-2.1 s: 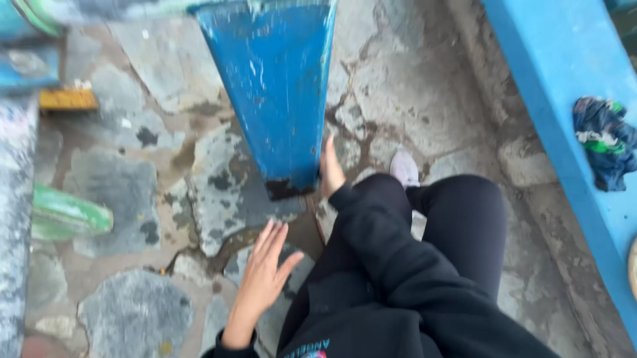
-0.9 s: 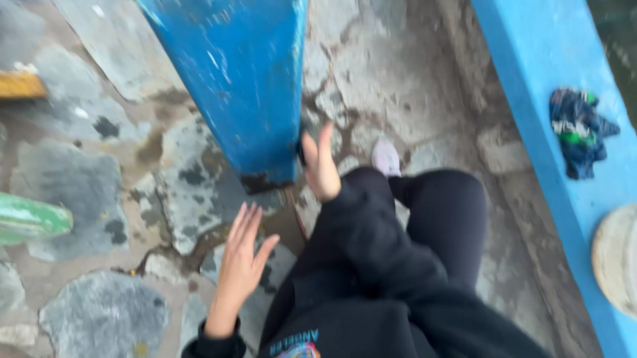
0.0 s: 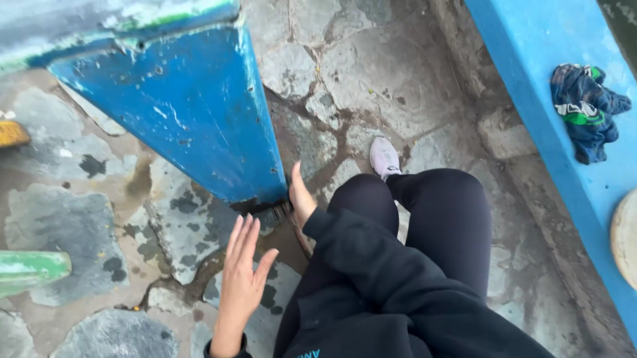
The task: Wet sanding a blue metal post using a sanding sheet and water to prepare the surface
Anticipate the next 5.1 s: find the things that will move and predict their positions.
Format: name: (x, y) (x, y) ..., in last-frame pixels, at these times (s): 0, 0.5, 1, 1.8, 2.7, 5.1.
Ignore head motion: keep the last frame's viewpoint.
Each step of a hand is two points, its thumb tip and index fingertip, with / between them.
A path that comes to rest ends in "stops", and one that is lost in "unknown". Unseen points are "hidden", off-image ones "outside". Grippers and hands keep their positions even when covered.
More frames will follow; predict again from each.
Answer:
black sanding sheet: (295, 169) (295, 172) (300, 189) (306, 116) (294, 205) hidden
left hand: (277, 253)/(259, 221) (271, 258)/(253, 228) (263, 257)/(244, 227) (258, 260)/(239, 231) (250, 225)/(291, 210) (205, 178)/(214, 155)
right hand: (298, 164)/(276, 163) (307, 136)/(272, 136) (311, 160)/(304, 166) (311, 136)/(315, 107) (322, 204)/(309, 190) unknown

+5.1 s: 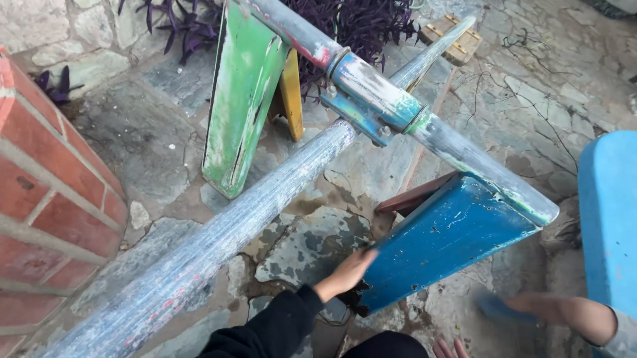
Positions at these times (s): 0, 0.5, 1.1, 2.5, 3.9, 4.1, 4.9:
black sanding sheet: hidden hidden (355, 267) (374, 275) (411, 282) (448, 285) (444, 240)
left hand: (379, 255)/(374, 248) (351, 258)/(352, 254) (356, 252)/(361, 250) (404, 316)/(388, 265) (396, 278)/(416, 264) (444, 317)/(449, 272) (435, 265)/(448, 231)

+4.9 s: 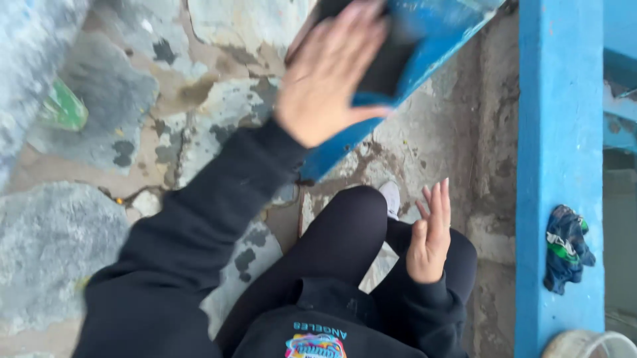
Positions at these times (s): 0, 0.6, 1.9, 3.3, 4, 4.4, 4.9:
black sanding sheet: (373, 48) (438, 77) (295, 1) (413, 5) (424, 20) (423, 3) (387, 4)
left hand: (368, 88)/(376, 30) (415, 137)/(439, 59) (372, 100)/(305, 12) (446, 104)/(433, 10) (450, 102)/(446, 4) (457, 100)/outside (439, 100)/(429, 12)
right hand: (417, 216)/(435, 186) (443, 197)/(456, 173) (453, 195)/(457, 173) (440, 188)/(457, 169) (441, 194)/(461, 178) stops

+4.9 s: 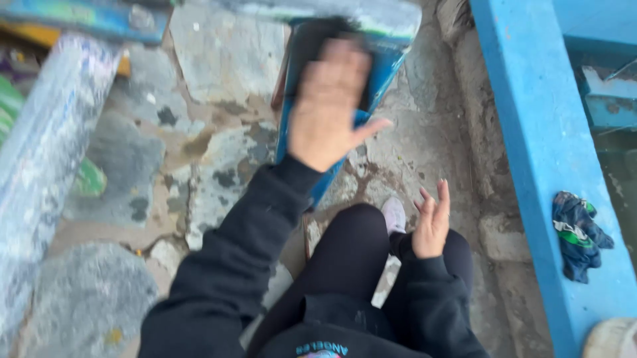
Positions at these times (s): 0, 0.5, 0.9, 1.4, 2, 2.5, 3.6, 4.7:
black sanding sheet: (328, 58) (294, 62) (314, 186) (310, 196) (311, 157) (343, 162) (319, 194) (303, 182)
left hand: (394, 120)/(362, 56) (348, 126)/(339, 68) (301, 204)/(319, 179) (291, 213)/(313, 190) (315, 188)/(331, 166) (332, 189)/(352, 166) (317, 213)/(336, 183) (292, 212)/(317, 183)
right hand: (426, 200)/(443, 182) (426, 203)/(440, 183) (423, 200)/(435, 180) (421, 198)/(435, 178) (418, 198)/(436, 176) (417, 199)/(435, 176) (411, 206)/(426, 177) (412, 204)/(431, 179)

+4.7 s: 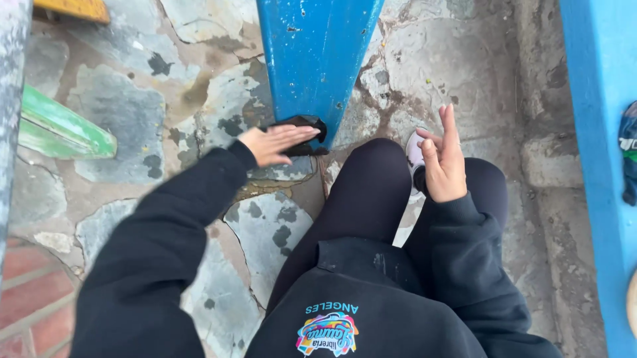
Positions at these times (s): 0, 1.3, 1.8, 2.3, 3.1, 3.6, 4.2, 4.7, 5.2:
black sanding sheet: (302, 131) hidden hidden hidden (280, 13) (235, 0) (255, 8) (255, 106) (327, 66)
right hand: (426, 145)/(450, 112) (428, 153)/(447, 120) (421, 156)/(439, 122) (416, 154)/(435, 123) (416, 156)/(429, 126) (417, 154)/(425, 123) (414, 156)/(421, 124) (406, 161)/(416, 130) (366, 174)/(394, 122)

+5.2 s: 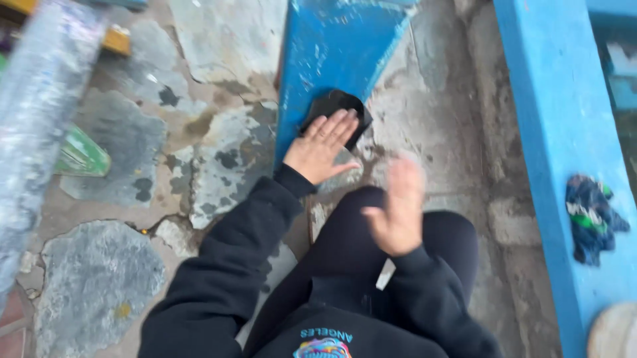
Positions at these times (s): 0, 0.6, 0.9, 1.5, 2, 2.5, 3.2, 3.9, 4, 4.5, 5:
black sanding sheet: (338, 116) (404, 58) (395, 87) (381, 131) (420, 81) (423, 118) (363, 164) (333, 187) (340, 167) (326, 182) (335, 186)
left hand: (363, 162)/(355, 116) (273, 206)/(256, 175) (274, 194)/(256, 164) (273, 183)/(265, 152) (278, 190)/(271, 158) (290, 185)/(281, 150) (283, 187)/(274, 151) (282, 201)/(274, 155) (280, 204)/(271, 155) (281, 207)/(265, 171) (299, 203)/(279, 167)
right hand: (366, 209)/(393, 168) (345, 102)/(400, 54) (381, 143)/(356, 111) (382, 143)/(370, 114) (370, 114)/(425, 66) (423, 140)/(424, 69) (357, 155)/(327, 165) (350, 172)/(322, 176) (357, 163)/(335, 150) (349, 173)/(318, 174) (349, 163)/(338, 165)

